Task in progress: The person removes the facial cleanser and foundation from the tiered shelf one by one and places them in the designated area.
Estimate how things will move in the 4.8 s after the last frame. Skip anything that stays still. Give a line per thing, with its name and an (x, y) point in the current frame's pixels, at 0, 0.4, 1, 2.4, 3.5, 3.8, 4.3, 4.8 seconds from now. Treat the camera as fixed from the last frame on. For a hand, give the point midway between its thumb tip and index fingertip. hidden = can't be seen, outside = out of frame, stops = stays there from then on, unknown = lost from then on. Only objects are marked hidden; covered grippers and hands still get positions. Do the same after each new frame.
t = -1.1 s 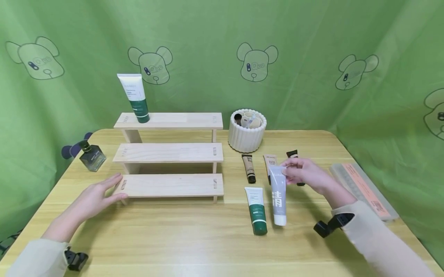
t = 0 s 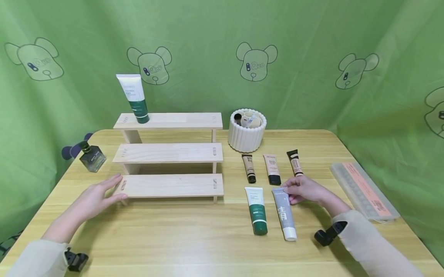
right hand: (292, 189) (292, 190) (295, 188) (233, 111) (165, 103) (156, 103) (152, 100) unknown

